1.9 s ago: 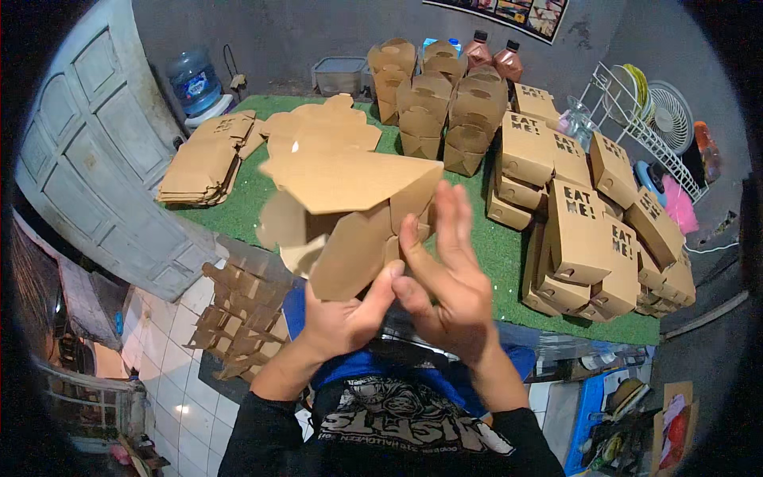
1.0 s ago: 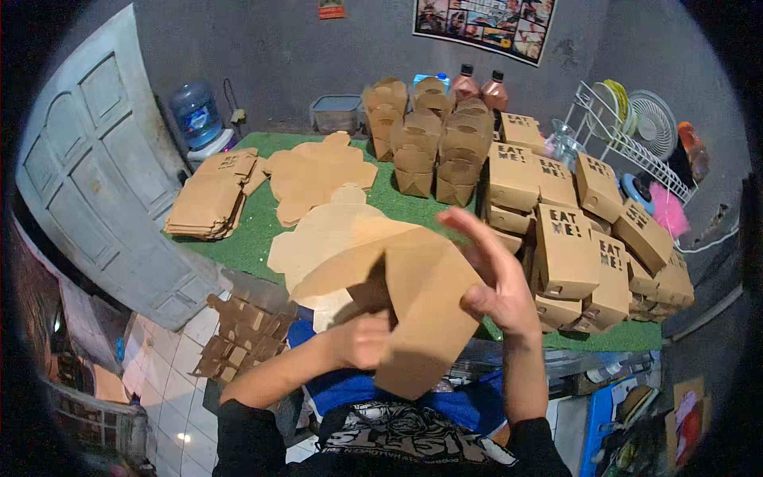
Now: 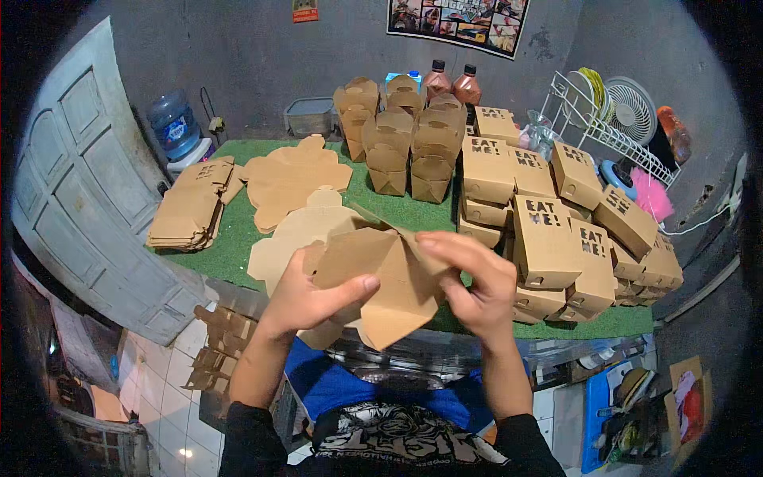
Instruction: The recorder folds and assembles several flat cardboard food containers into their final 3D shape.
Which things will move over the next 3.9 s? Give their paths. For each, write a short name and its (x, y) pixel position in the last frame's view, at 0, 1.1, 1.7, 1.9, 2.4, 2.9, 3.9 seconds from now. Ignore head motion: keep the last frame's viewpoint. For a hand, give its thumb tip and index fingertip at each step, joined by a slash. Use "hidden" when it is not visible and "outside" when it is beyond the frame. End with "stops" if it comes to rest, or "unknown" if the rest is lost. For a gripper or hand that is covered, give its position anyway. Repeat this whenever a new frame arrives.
brown cardboard food container: (381, 272) (377, 264) (386, 257) (388, 257) (381, 268) (375, 273) (393, 238)
left hand: (373, 274)/(373, 242) (385, 281)/(380, 238) (393, 295)/(382, 236) (393, 299)/(379, 237) (390, 311)/(371, 252) (388, 311)/(376, 263) (373, 295)/(383, 287)
right hand: (427, 286)/(426, 243) (418, 304)/(397, 276) (425, 273)/(431, 279) (425, 268)/(430, 276) (397, 308)/(414, 247) (395, 322)/(395, 282) (431, 314)/(418, 253)

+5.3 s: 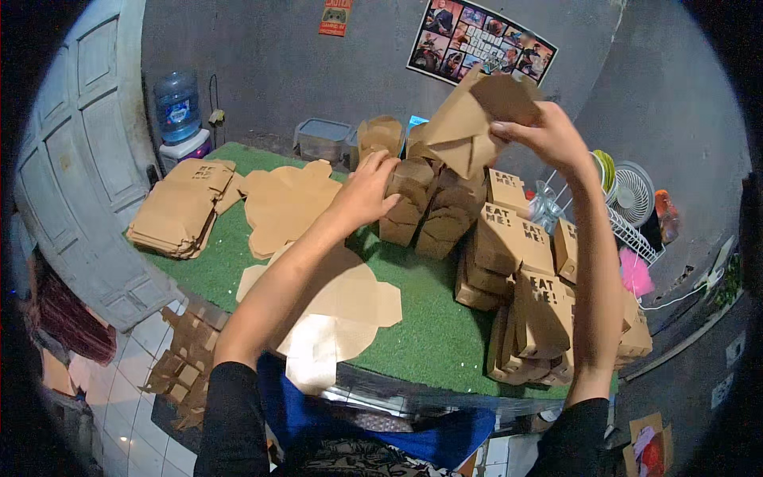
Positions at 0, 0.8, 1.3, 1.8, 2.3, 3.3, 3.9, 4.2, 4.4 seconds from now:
brown cardboard food container: (475, 122) (415, 158) (412, 163) stops
brown cardboard food container: (331, 304) (331, 304) (331, 304) (313, 300) (355, 310) (365, 397) (378, 367) (384, 337) (396, 342)
left hand: (395, 197)/(396, 165) (379, 207)/(399, 188) (367, 204)/(380, 184) (342, 363)/(344, 331) (329, 331)/(336, 317) (270, 331)/(295, 273) (309, 318)/(318, 284) (313, 325)/(320, 280) (311, 326)/(320, 278)
right hand: (498, 129)/(503, 121) (422, 181)/(430, 167) (435, 187)/(427, 176) (432, 286)/(407, 273) (466, 410)/(455, 394) (365, 297)/(361, 268) (339, 374)/(343, 330) (332, 373)/(332, 347) (334, 374)/(332, 341)

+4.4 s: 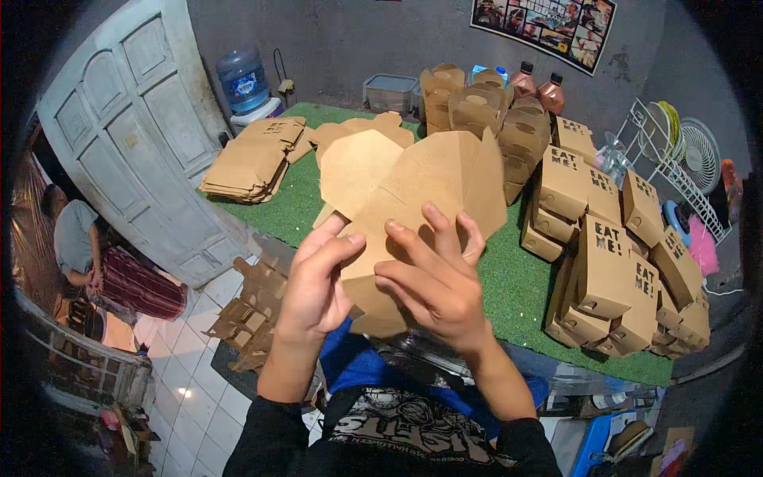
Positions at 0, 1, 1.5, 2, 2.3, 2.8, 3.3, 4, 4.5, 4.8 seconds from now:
brown cardboard food container: (411, 209) (383, 213) (387, 217) (391, 232) (400, 232) (393, 247) (396, 253) (370, 258) (343, 247) (359, 267)
left hand: (358, 236)/(374, 197) (377, 269)/(365, 233) (359, 263)/(360, 230) (379, 277)/(372, 237) (407, 291)/(389, 237) (401, 297)/(382, 239) (406, 302)/(395, 255) (409, 323)/(399, 256) (410, 292)/(392, 239) unknown
right hand: (379, 293)/(378, 255) (402, 252)/(406, 249) (402, 292)/(407, 275) (415, 266)/(421, 264) (422, 251)/(432, 251) (437, 262)/(440, 222) (443, 273)/(434, 250) (445, 302)/(447, 254) (381, 297)/(401, 226) (397, 321)/(413, 260)

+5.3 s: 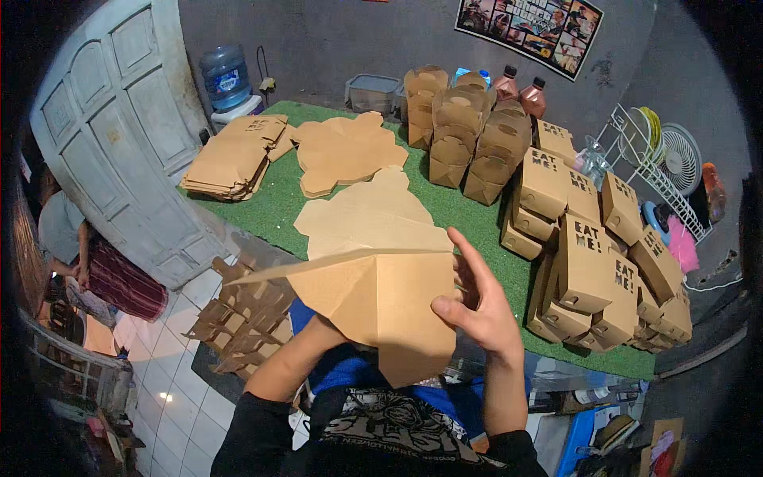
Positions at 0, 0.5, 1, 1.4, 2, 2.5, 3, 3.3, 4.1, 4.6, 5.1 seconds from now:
brown cardboard food container: (376, 298) (379, 248) (384, 252) (379, 250) (382, 246) (379, 244) (383, 233) (387, 236) (397, 250) (398, 255) (399, 258)
right hand: (432, 312)/(452, 235) (426, 320)/(483, 224) (435, 301)/(456, 209) (427, 254)/(431, 216) (409, 268)/(429, 212) (415, 276)/(415, 256) (390, 324)/(390, 284) (401, 304)/(400, 289) (419, 262)/(424, 263) (409, 311)/(424, 237) (407, 314)/(412, 266)

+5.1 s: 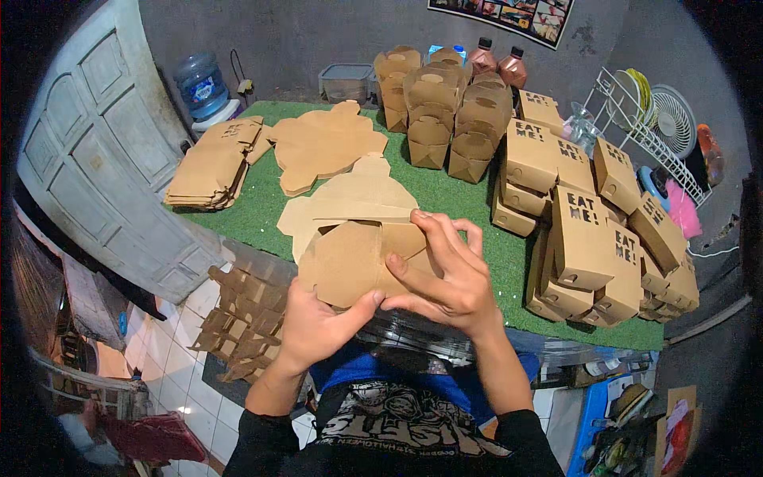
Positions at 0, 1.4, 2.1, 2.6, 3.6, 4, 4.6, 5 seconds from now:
brown cardboard food container: (370, 254) (488, 221) stops
brown cardboard food container: (348, 197) (342, 197) (293, 307) (320, 261) (340, 222) (344, 243) (327, 251) (334, 255)
left hand: (376, 293)/(368, 256) (317, 269)/(317, 248) (277, 305)/(282, 282) (302, 266)/(306, 236) (355, 272)/(342, 236) (346, 274)/(337, 247) (351, 281)/(338, 247) (362, 290)/(345, 248)
right hand: (392, 309)/(389, 259) (468, 273)/(544, 259) (306, 303)/(298, 239) (350, 219)/(363, 177) (363, 249)/(365, 247) (379, 230)/(392, 170) (379, 280)/(367, 235) (380, 269)/(374, 228)

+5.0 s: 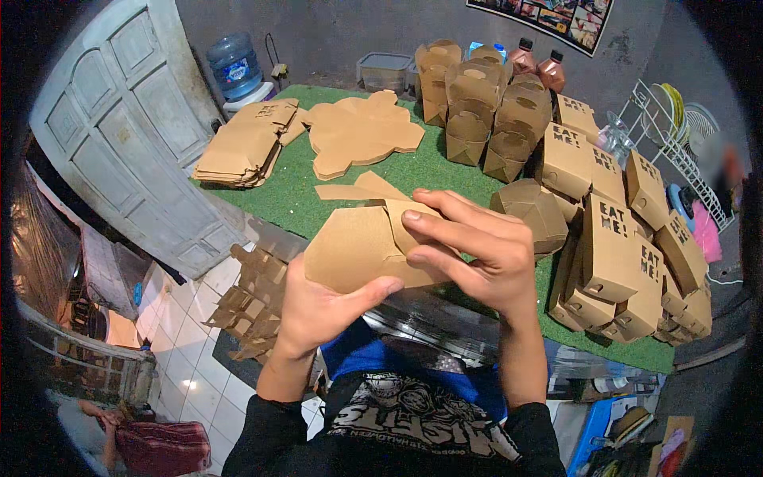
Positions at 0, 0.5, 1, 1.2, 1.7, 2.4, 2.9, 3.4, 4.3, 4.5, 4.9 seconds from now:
brown cardboard food container: (376, 238) (356, 187) (334, 246) (335, 245) (348, 236) (404, 250) (399, 262) (383, 256) (394, 248) (396, 241) (399, 237)
left hand: (395, 278)/(381, 234) (390, 265)/(376, 229) (395, 274)/(387, 217) (391, 268)/(386, 213) (369, 280)/(385, 236) (337, 290)/(365, 224) (391, 285)/(394, 234) (402, 289)/(395, 235) (380, 245)/(390, 214) (366, 256)/(384, 222) (377, 277)/(387, 252)
right hand: (416, 258)/(414, 216) (407, 271)/(410, 232) (388, 268)/(401, 198) (378, 275)/(392, 206) (411, 308)/(416, 257) (460, 316)/(501, 205) (445, 264)/(459, 201) (423, 282)/(429, 240) (411, 325)/(403, 280) (416, 310)/(414, 289) (439, 272)/(442, 265)

